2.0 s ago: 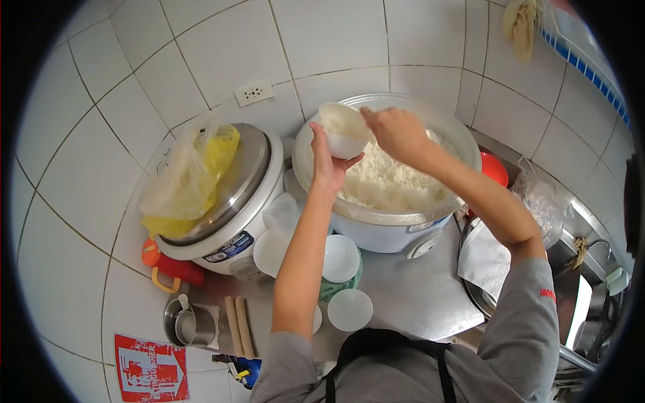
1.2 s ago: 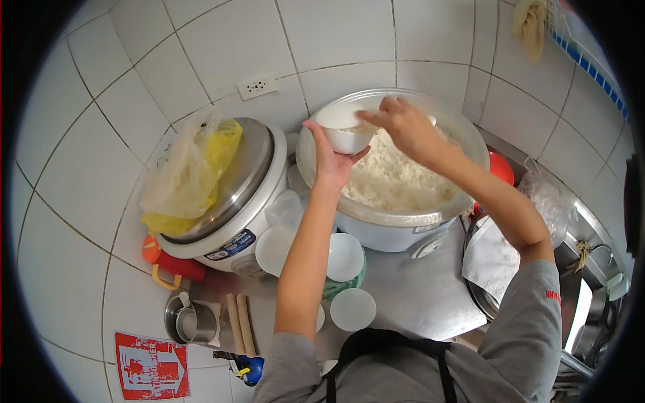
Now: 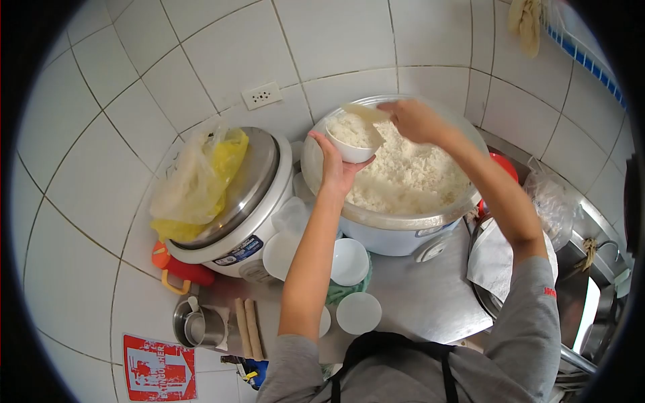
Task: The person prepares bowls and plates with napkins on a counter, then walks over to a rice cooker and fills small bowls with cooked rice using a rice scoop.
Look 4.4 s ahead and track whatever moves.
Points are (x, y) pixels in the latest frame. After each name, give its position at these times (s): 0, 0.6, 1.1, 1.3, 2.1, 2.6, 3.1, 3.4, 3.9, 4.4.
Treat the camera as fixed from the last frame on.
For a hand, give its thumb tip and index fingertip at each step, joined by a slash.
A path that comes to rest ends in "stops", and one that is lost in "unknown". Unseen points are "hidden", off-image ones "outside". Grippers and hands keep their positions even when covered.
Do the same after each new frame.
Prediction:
white plastic rice scoop: (369, 114) (352, 125) (367, 120) (385, 109) (369, 126) (396, 111) (469, 250) (456, 288) (462, 268) (378, 272)
small white bowl: (353, 139) (344, 140) (353, 143) (348, 140) (358, 142) (371, 147) (438, 294) (433, 313) (430, 306) (430, 306)
left hand: (307, 131)/(343, 125) (298, 138)/(338, 127) (310, 134)/(356, 130) (307, 136)/(351, 128) (314, 129)/(351, 125) (323, 131)/(362, 128) (390, 278)/(424, 261) (410, 302)/(420, 307) (355, 331)/(358, 337) (353, 315)/(338, 305)
right hand: (393, 121)/(375, 110) (388, 127)/(364, 122) (402, 128)/(383, 115) (417, 130)/(400, 114) (404, 147)/(388, 129) (421, 121)/(405, 109) (477, 274)/(473, 257) (458, 308)/(457, 297) (463, 297)/(462, 282) (373, 307)/(377, 289)

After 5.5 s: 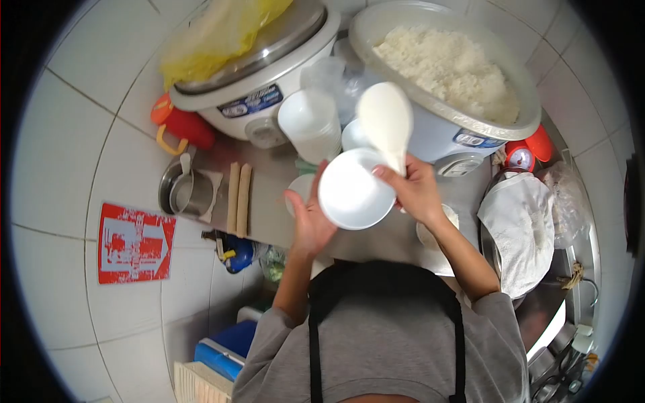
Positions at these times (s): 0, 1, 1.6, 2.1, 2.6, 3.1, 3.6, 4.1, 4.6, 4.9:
white plastic rice scoop: (387, 125) (425, 70) (465, 27) (461, 29) (446, 36) (453, 89) (463, 86) (461, 25) (475, 14) (460, 13)
small white bowl: (357, 188) (344, 92) (417, 38) (404, 19) (395, 13) (393, 13) (398, 17) (439, 39) (435, 30) (436, 31)
left hand: (287, 193)/(329, 176) (284, 88)/(332, 69) (412, 2)/(408, 18) outside/(394, 2) outside outside outside/(376, 3) (421, 10)/(441, 29) (414, 5)/(440, 20) (413, 6)/(438, 21)
right hand: (382, 166)/(381, 165) (440, 73)/(429, 66) (481, 33)/(477, 35) (475, 27)/(471, 28) (459, 35)/(447, 32) (470, 93)/(460, 88) (479, 95)/(472, 98) (481, 33)/(479, 30) (503, 22)/(491, 13) (498, 15)/(485, 6)

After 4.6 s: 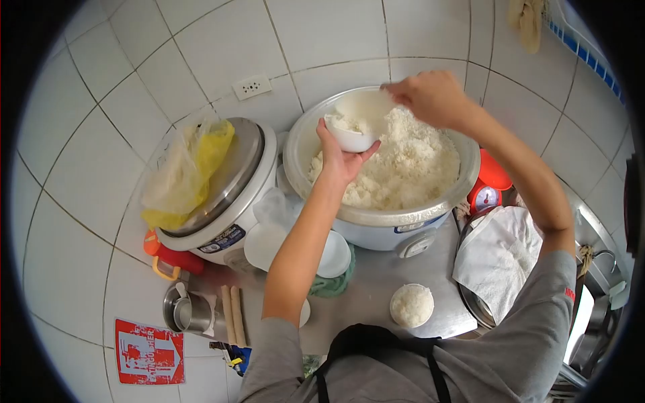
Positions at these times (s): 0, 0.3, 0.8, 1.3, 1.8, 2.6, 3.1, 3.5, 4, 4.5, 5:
white plastic rice scoop: (373, 105) (360, 112) (362, 160) (358, 189) (368, 111) (355, 106) (346, 86) (339, 106) (342, 109) (368, 81) (336, 107)
small white bowl: (352, 131) (353, 132) (317, 134) (304, 132) (344, 135) (352, 126) (344, 121) (337, 122) (346, 125) (341, 115) (335, 123)
left hand: (322, 119)/(353, 118) (322, 121)/(352, 120) (285, 123)/(310, 118) (267, 124)/(296, 116) (309, 117)/(326, 119) (314, 123)/(347, 113) (309, 115)/(339, 107) (307, 118)/(337, 107) (321, 117)/(349, 106) (298, 112)/(334, 99) (293, 118)/(330, 106)
right hand: (400, 98)/(389, 92) (395, 92)/(381, 88) (380, 153)/(377, 154) (370, 189)/(376, 191) (389, 107)/(387, 102) (397, 112)/(379, 93) (385, 102)/(363, 85) (389, 110)/(358, 97) (394, 112)/(362, 103) (403, 99)/(381, 82) (386, 107)/(358, 98)

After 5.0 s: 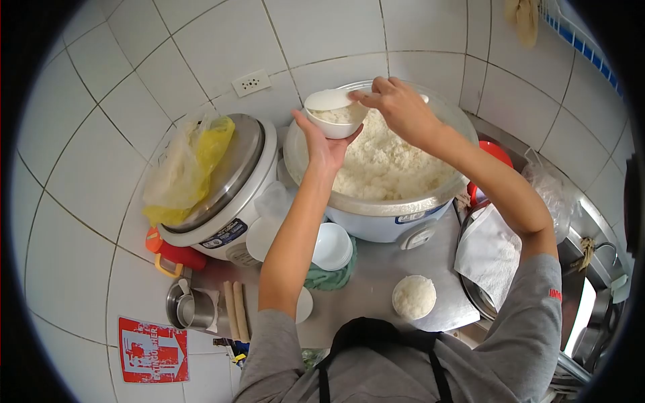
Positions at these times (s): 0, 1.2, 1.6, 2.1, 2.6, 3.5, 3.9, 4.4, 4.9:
white plastic rice scoop: (335, 100) (347, 98) (351, 77) (363, 108) (381, 136) (363, 265) (408, 124) (401, 133) (358, 131)
small white bowl: (335, 116) (334, 117) (335, 123) (334, 124) (302, 214) (344, 309) stops
small white bowl: (303, 304) (303, 304) (303, 304) (303, 304) (303, 304) (303, 304) (288, 308) (273, 288) (278, 195)
left hand: (293, 112)/(329, 100) (296, 110)/(324, 102) (301, 115)/(330, 108) (296, 122)/(325, 109) (253, 225)/(291, 193) (287, 320)/(297, 324) (278, 318)/(279, 311) (246, 289)/(265, 268) (240, 209)/(262, 178)
right hand: (385, 99)/(357, 90) (392, 118)/(373, 99) (381, 95)/(363, 83) (391, 125)/(381, 110) (404, 181)/(394, 158) (382, 287)/(378, 268) (428, 121)/(417, 118) (421, 129)/(413, 129) (375, 127)/(364, 125)

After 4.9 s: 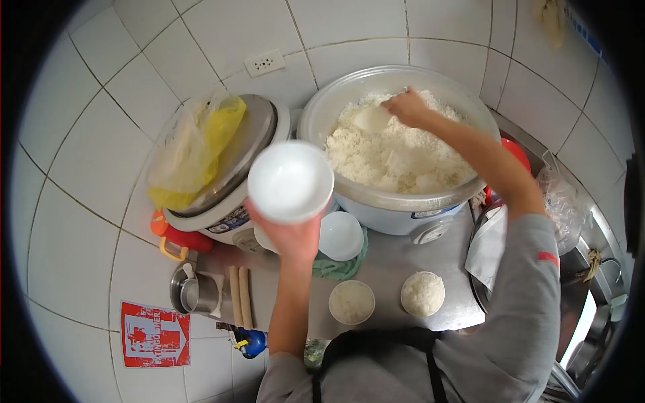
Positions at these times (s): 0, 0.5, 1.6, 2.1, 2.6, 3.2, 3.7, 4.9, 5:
white plastic rice scoop: (376, 118) (366, 159) (389, 95) (456, 130) (405, 145) (377, 123) (371, 63) (369, 71) (371, 51)
small white bowl: (290, 182) (325, 126) (369, 114) (329, 103) (331, 108) (304, 114) (348, 107) (356, 98) (353, 95)
left hand: (247, 198)/(273, 164) (323, 120)/(298, 110) (339, 89)/(366, 97) (319, 94)/(302, 97) (320, 97)/(305, 102) (275, 106)/(280, 106) (319, 90)/(342, 94) (332, 77)/(333, 86) (330, 78)/(337, 84)
right hand: (394, 115)/(383, 112) (377, 155)/(368, 153) (407, 79)/(402, 76) (472, 127)/(472, 125) (418, 155)/(420, 153) (389, 121)/(388, 123) (399, 78)/(392, 66) (397, 78)/(392, 75) (402, 63)/(396, 61)

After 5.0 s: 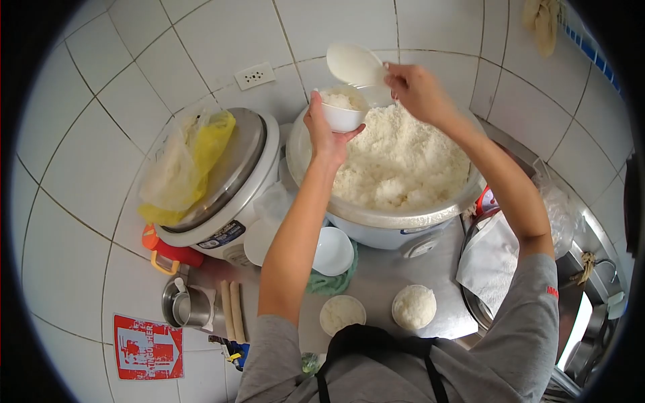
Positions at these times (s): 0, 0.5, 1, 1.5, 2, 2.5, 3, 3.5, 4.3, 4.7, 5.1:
white plastic rice scoop: (361, 66) (383, 150) (367, 176) (364, 167) (365, 104) (375, 103) (376, 133) (356, 166) (382, 86) (391, 88) (377, 95)
small white bowl: (343, 111) (325, 115) (309, 117) (301, 124) (360, 124) (363, 122) (334, 133) (326, 130) (343, 130) (362, 124) (366, 120)
left hand: (318, 95)/(326, 100) (295, 109)/(321, 99) (275, 115)/(301, 100) (261, 118)/(296, 103) (328, 104)/(349, 108) (321, 103)/(352, 105) (293, 119)/(326, 115) (285, 120)/(318, 114) (308, 113)/(331, 112) (324, 106)/(350, 109) (321, 101)/(354, 98)
right hand: (392, 79)/(385, 76) (400, 147)/(395, 145) (385, 173)/(380, 171) (380, 167)/(381, 170) (393, 115)/(389, 101) (415, 105)/(396, 89) (393, 127)/(384, 126) (372, 163)/(363, 162) (405, 93)/(402, 89) (416, 112)/(411, 92) (423, 106)/(409, 89)

